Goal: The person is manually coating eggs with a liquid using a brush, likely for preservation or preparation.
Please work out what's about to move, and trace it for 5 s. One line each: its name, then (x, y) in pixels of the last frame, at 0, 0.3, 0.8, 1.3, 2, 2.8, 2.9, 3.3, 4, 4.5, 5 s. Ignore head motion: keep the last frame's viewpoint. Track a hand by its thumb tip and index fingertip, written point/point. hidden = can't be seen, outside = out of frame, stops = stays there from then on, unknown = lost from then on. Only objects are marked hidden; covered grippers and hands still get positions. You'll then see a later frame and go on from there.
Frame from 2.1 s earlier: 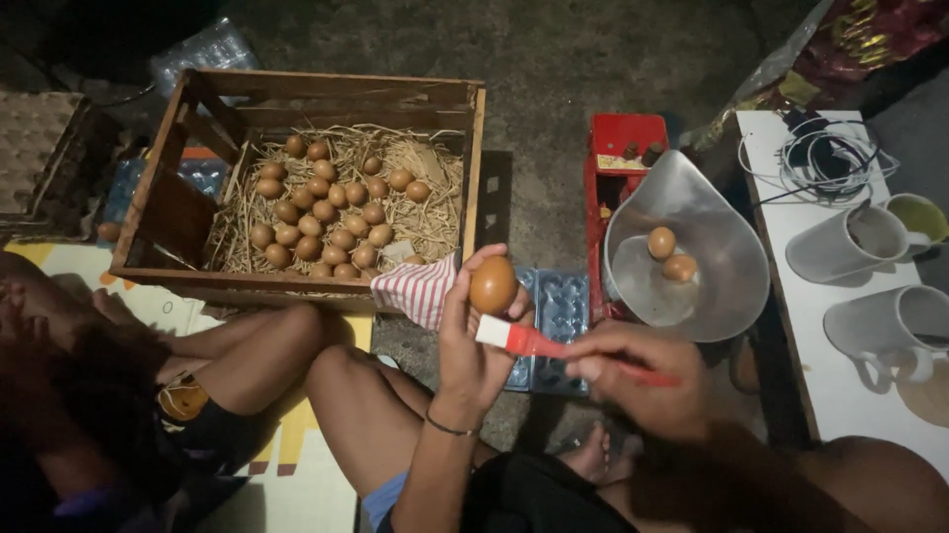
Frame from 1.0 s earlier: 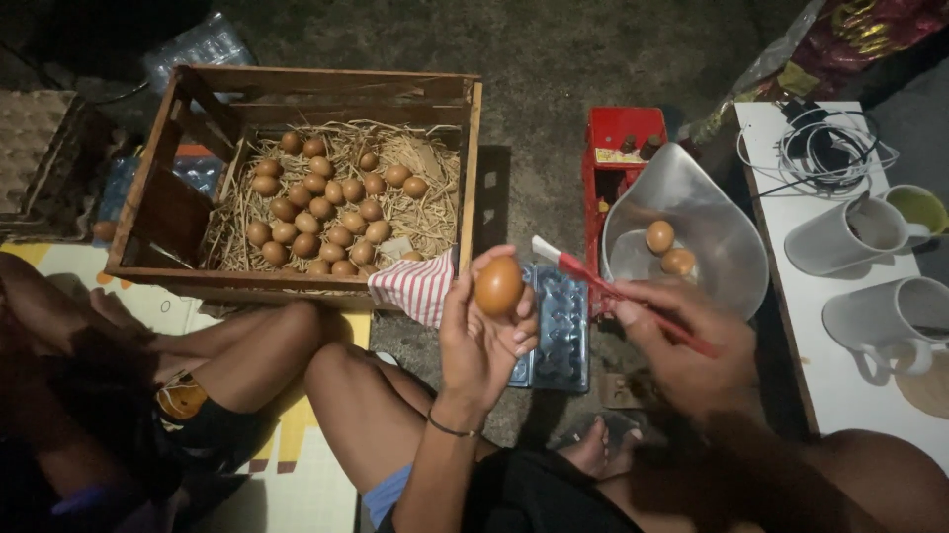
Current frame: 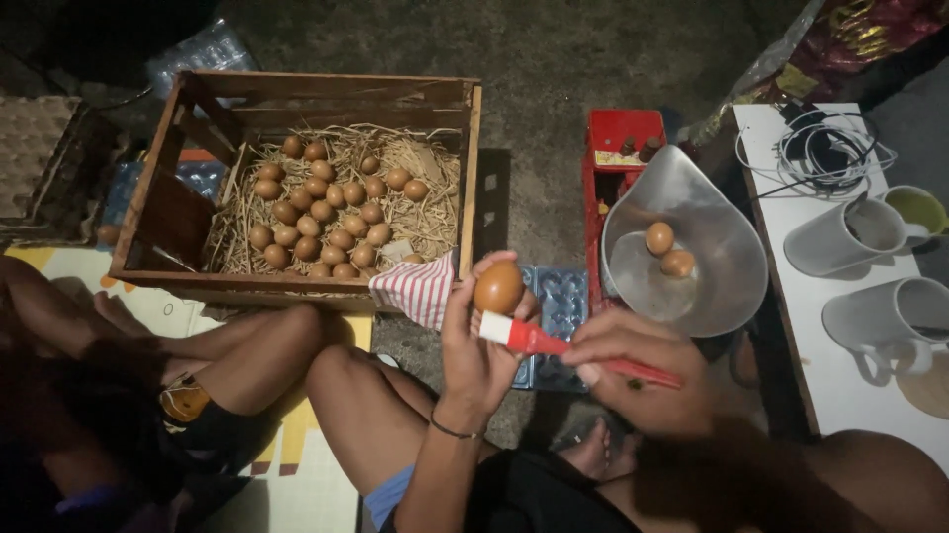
red basting brush: (578, 352) (602, 316) (598, 317) (622, 284) (614, 294) (619, 301) (608, 311) (607, 323) (609, 311) (595, 335) (619, 305)
right hand: (574, 369)/(561, 358) (612, 341)/(594, 331) (609, 336)/(588, 317) (626, 300)/(606, 277) (623, 304)/(603, 281) (620, 316)/(610, 295) (604, 338)/(595, 313) (606, 333)/(592, 324) (615, 325)/(598, 302) (599, 344)/(584, 318) (627, 307)/(610, 289)

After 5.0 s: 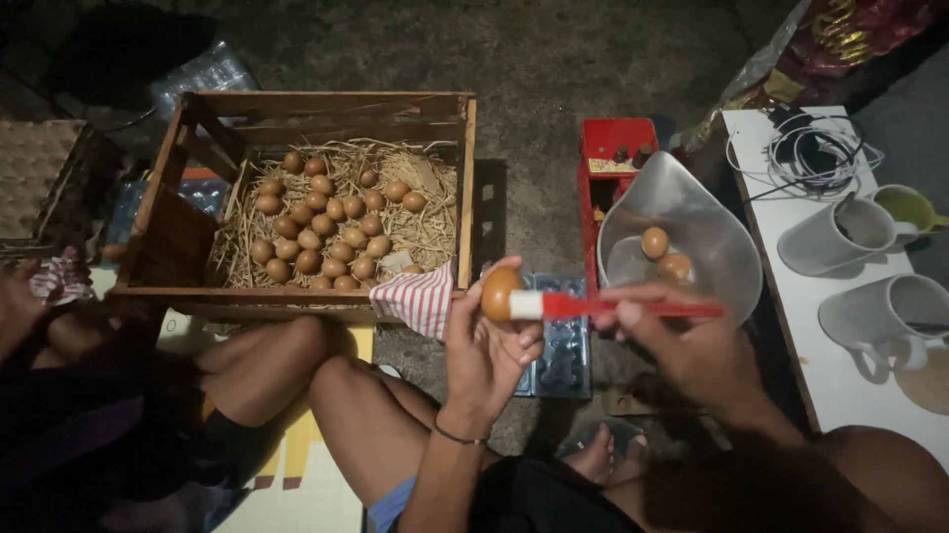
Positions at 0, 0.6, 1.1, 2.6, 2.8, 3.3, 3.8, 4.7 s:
red basting brush: (611, 308) (586, 340) (605, 316) (584, 350) (582, 349) (599, 328) (588, 336) (615, 298)
left hand: (472, 283)/(512, 258) (471, 280)/(518, 262) (474, 283)/(522, 271) (478, 283)/(504, 267) (484, 281)/(514, 267) (477, 284)/(508, 274) (462, 278)/(509, 273) (480, 281)/(523, 277)
right hand: (619, 310)/(602, 293) (592, 356)/(576, 345) (602, 327)/(594, 307) (588, 364)/(567, 347) (585, 359)/(564, 345) (600, 346)/(587, 327) (593, 344)/(572, 334) (630, 288)/(609, 287)

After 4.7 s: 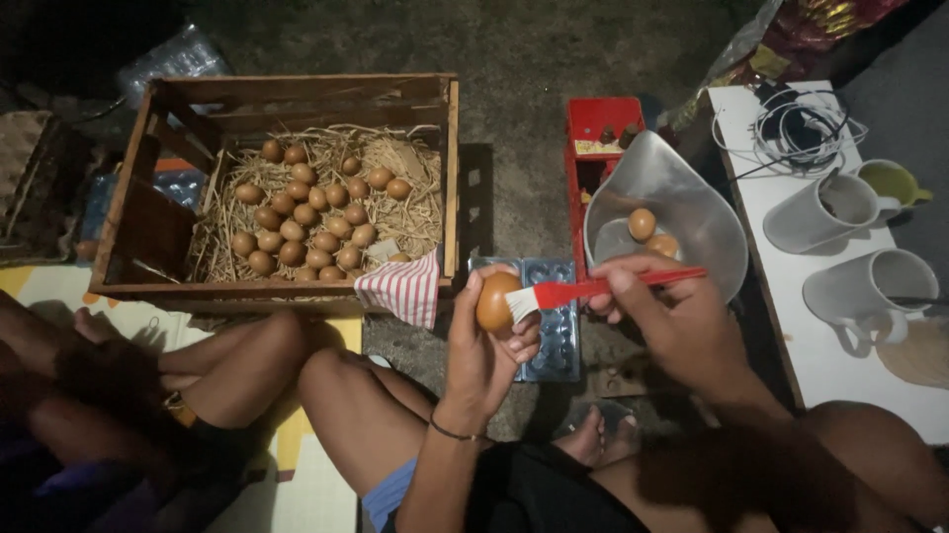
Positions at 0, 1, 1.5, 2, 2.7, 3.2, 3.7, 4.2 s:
red basting brush: (603, 286) (589, 305) (598, 292) (587, 316) (614, 280) (570, 341) (588, 320) (595, 312)
right hand: (619, 276)/(598, 275) (587, 308)/(582, 290) (595, 282)/(580, 274) (590, 319)/(568, 307) (611, 290)/(594, 271) (567, 344)/(547, 335) (581, 335)/(566, 318) (594, 327)/(578, 309)

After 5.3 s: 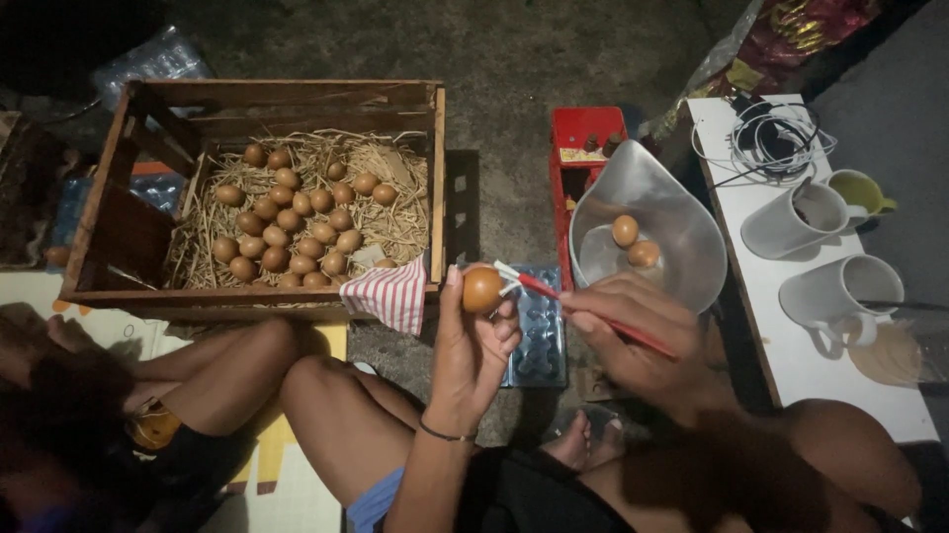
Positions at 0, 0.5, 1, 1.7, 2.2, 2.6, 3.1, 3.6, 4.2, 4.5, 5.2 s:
brown egg: (480, 290) (482, 298) (486, 311) (477, 334) (484, 315) (486, 319) (481, 294) (499, 299) (497, 293) (506, 292) (483, 290)
red basting brush: (581, 308) (595, 306) (580, 301) (581, 305) (553, 321) (569, 297) (554, 326) (586, 330) (605, 329) (609, 318) (588, 289)
left hand: (444, 268)/(482, 267) (440, 266)/(493, 281) (469, 296)/(490, 296) (462, 316)/(467, 322) (457, 291)/(490, 289) (460, 297)/(494, 296) (458, 286)/(488, 264) (483, 288)/(514, 274) (458, 267)/(512, 270) (476, 273)/(512, 265) (446, 269)/(494, 264)
right hand: (578, 313)/(562, 302) (595, 311)/(578, 294) (577, 299)/(562, 300) (556, 305)/(560, 308) (551, 326)/(538, 322) (564, 292)/(554, 296) (552, 340)/(548, 338) (583, 336)/(570, 317) (598, 345)/(590, 317) (608, 331)/(593, 313) (586, 316)/(580, 284)

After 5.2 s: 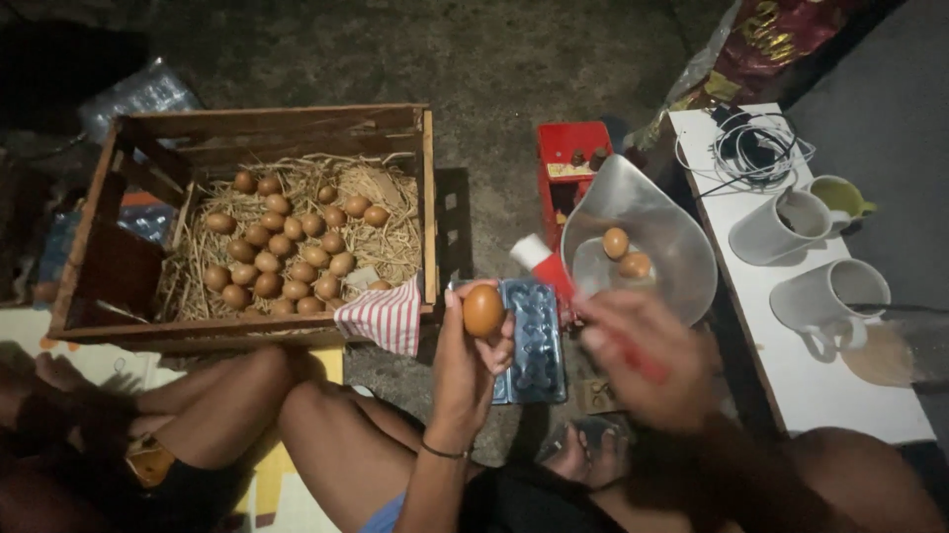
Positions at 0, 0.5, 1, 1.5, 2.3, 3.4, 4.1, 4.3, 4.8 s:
brown egg: (482, 309) (486, 308) (474, 297) (483, 302) (479, 306) (516, 319) (482, 316) (476, 311) (478, 321)
red basting brush: (589, 308) (575, 338) (552, 354) (589, 298) (557, 314) (603, 335) (557, 331) (546, 367) (592, 319)
left hand: (445, 290)/(492, 282) (462, 294)/(497, 281) (444, 287)/(485, 279) (455, 287)/(487, 278) (450, 291)/(477, 284) (497, 306)/(521, 306) (457, 308)/(493, 303) (448, 312)/(486, 307) (457, 316)/(482, 301)
right hand: (588, 335)/(580, 304) (589, 350)/(564, 327) (560, 367)/(540, 347) (600, 297)/(582, 283) (554, 312)/(543, 300) (598, 342)/(591, 326) (573, 388)/(566, 346) (586, 385)/(569, 402) (608, 342)/(589, 316)

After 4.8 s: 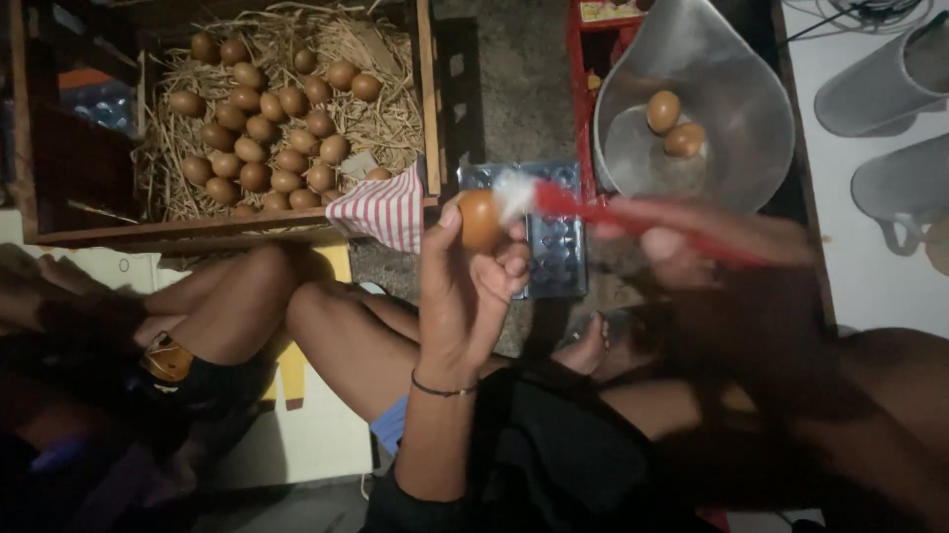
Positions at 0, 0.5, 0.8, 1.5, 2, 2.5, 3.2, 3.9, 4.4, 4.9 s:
brown egg: (479, 221) (472, 215) (484, 221) (494, 236) (489, 217) (489, 216) (490, 221) (494, 219) stops
red basting brush: (630, 222) (604, 245) (611, 239) (628, 202) (604, 260) (583, 291) (612, 231) (613, 226) (588, 260) (584, 264)
left hand: (451, 216)/(484, 193) (438, 206)/(481, 200) (446, 202)/(483, 189) (451, 199)/(510, 188) (440, 184)/(501, 174) (446, 190)/(497, 171) (448, 193)/(500, 182) (450, 191)/(508, 186) (460, 190)/(502, 174) (464, 191)/(496, 181)
right hand: (652, 255)/(627, 216) (631, 266)/(594, 246) (642, 228)/(601, 230) (670, 187)/(625, 189) (626, 258)/(593, 252) (602, 298)/(571, 283) (620, 228)/(617, 213) (620, 226)/(611, 212) (605, 258)/(586, 263) (607, 263)/(582, 254)

